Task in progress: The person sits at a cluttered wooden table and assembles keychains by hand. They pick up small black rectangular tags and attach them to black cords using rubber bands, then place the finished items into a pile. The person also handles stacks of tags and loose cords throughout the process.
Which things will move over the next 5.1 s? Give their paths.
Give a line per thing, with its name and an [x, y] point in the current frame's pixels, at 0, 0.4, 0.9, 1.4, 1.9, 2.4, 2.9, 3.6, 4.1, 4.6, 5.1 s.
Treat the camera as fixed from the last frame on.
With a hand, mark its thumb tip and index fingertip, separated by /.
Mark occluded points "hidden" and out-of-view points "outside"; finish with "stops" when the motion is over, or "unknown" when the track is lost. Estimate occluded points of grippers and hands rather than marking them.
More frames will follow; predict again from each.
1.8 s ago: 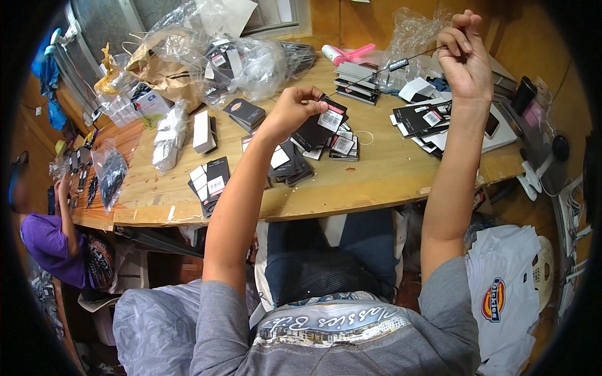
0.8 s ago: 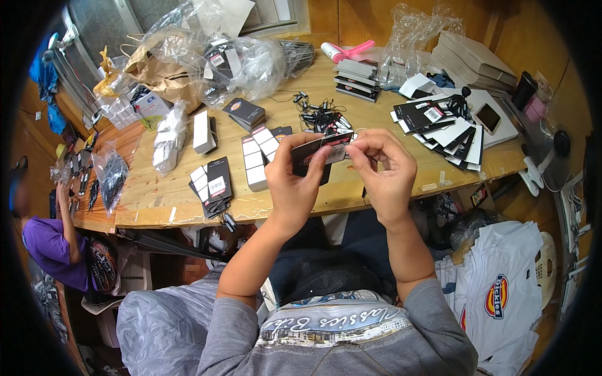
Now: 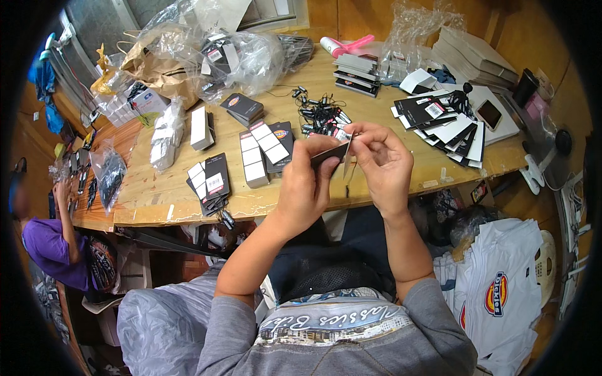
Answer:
set of black hang tags with barcode: [331, 156] [323, 158] [338, 159] [332, 172] [335, 183] [330, 194] [320, 207] [315, 198] [299, 223] [337, 230] [312, 214]
black cord with plastic seal: [347, 190] [351, 195] [351, 196] hidden hidden hidden hidden [354, 189] [311, 210] [351, 196] [357, 191]
left hand: [333, 157]/[328, 142] [322, 158]/[314, 145] [329, 173]/[336, 151] [322, 169]/[320, 158] [330, 181]/[332, 174] [333, 181]/[335, 174] [320, 186]/[321, 180] [262, 162]/[268, 163] [257, 167]/[262, 165] [303, 203]/[304, 185] [331, 202]/[329, 188]
right hand: [351, 149]/[358, 142] [350, 157]/[358, 150] [347, 159]/[357, 154] [341, 180]/[351, 176] [347, 179]/[356, 179] [340, 189]/[351, 184] [336, 192]/[341, 181] [349, 196]/[341, 187] [318, 213]/[319, 204] [361, 193]/[355, 183] [366, 178]/[360, 181]

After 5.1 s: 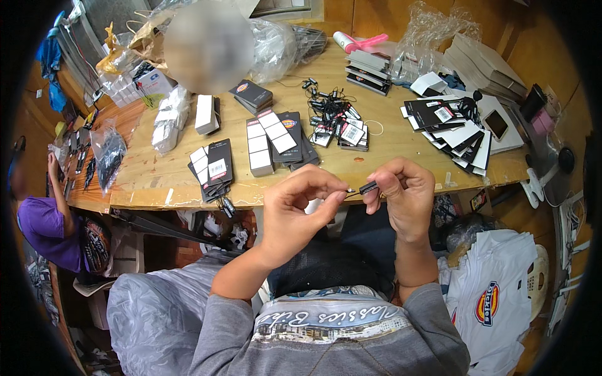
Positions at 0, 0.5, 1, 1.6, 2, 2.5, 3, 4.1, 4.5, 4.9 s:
set of black hang tags with barcode: [320, 207] [328, 215] [338, 234] [322, 218] [207, 159] [192, 167] [194, 161] [210, 165] stops
black cord with plastic seal: [368, 187] [359, 192] [358, 197] [354, 186] [258, 190] hidden hidden hidden hidden hidden
long tag with white labels: [277, 132] [277, 132] [277, 132] [277, 132] [277, 132] [277, 132] [277, 132] [259, 111] hidden hidden
black Dickies logo tag: [290, 135] [290, 135] [290, 135] [290, 135] [290, 135] [290, 135] [290, 135] [287, 131] [284, 116] [283, 120]
left hand: [340, 196]/[340, 181] [348, 198]/[345, 187] [339, 206]/[340, 199] [329, 205]/[342, 178] [209, 172]/[231, 155] [186, 177]/[183, 159] [187, 160]/[191, 153] [246, 95]/[240, 86] [273, 91]/[271, 85] [270, 101]/[266, 99]
right hand: [378, 175]/[371, 177] [368, 182]/[368, 187] [359, 175]/[364, 187] [359, 162]/[359, 174] [268, 203]/[270, 194] [217, 196]/[218, 170] [203, 168]/[215, 141] [288, 116]/[292, 104] [292, 77]/[294, 74] [356, 137]/[363, 125]

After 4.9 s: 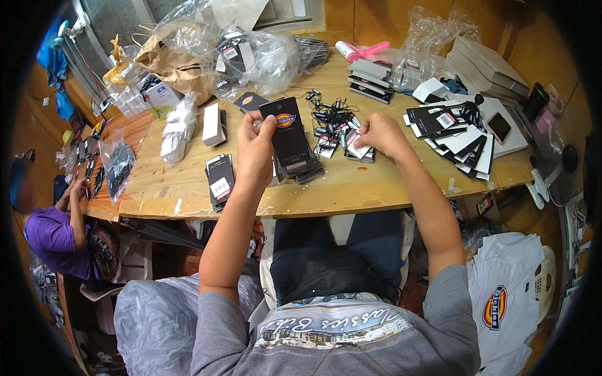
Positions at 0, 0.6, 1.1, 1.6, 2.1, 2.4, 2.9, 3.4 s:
black Dickies logo tag: [287, 133] [306, 138] [281, 150] [313, 150] [361, 185] [331, 179] [324, 174] [331, 177]
small barcode tag: [358, 145] [307, 124] [281, 138] [314, 138] [364, 179] [337, 167] [342, 171] [349, 169]
black cord with plastic seal: hidden hidden hidden [339, 77] [375, 78] [368, 132] [351, 215] [356, 211]
left hand: [274, 114]/[270, 112] [294, 113]/[299, 111] [268, 127]/[273, 121] [302, 125]/[306, 123] [358, 165]/[364, 151] [327, 156]/[327, 144] [332, 167]/[312, 165] [338, 180]/[326, 169]
right hand: [360, 146]/[366, 135] [328, 122]/[333, 118] [344, 134]/[353, 127] [353, 80]/[350, 82] [386, 80]/[377, 82] [397, 128]/[399, 124] [352, 173]/[361, 171] [354, 170]/[362, 167]

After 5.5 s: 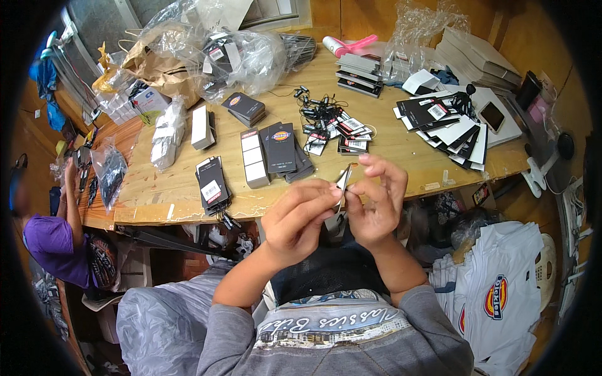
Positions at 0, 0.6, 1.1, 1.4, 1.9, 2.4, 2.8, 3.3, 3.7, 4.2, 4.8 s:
long tag with white labels: hidden [314, 210] [333, 215] [327, 226] [325, 239] [326, 234] [325, 238] [332, 234] [311, 239] [322, 237] [328, 242]
black Dickies logo tag: [342, 191] [323, 207] [342, 215] [335, 223] [333, 239] [333, 233] [332, 235] [340, 233] [318, 240] [329, 230] [330, 240]
black cord with plastic seal: hidden [317, 187] [365, 199] [364, 193] [358, 193] [353, 196] [349, 205] [349, 212] [343, 210] [335, 209] [340, 209]
left hand: [325, 201]/[334, 192] [301, 179]/[301, 179] [274, 185]/[280, 179] [329, 198]/[337, 192] [339, 203]/[328, 187] [337, 204]/[339, 191] [329, 212]/[332, 207] [332, 218]/[331, 215] [332, 215]/[329, 214] [322, 216]/[322, 208] [322, 220]/[320, 216]
right hand: [341, 190]/[352, 185] [335, 201]/[338, 197] [366, 206]/[361, 189] [365, 201]/[365, 178] [360, 197]/[360, 184] [357, 197]/[359, 186] [357, 200]/[363, 200] [355, 208]/[360, 207] [352, 207]/[355, 208] [345, 205]/[347, 203] [343, 210]/[341, 204]

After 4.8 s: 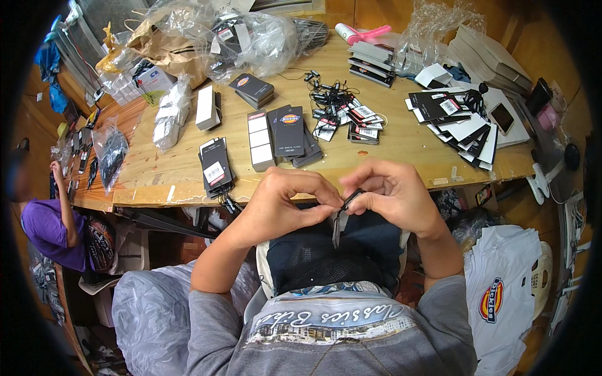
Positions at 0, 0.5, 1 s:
long tag with white labels: [336, 232] [324, 233] [322, 227]
black cord with plastic seal: [350, 198] [341, 214] [343, 213]
right hand: [352, 199]/[351, 193] [347, 212]/[348, 209] [350, 211]/[351, 210]

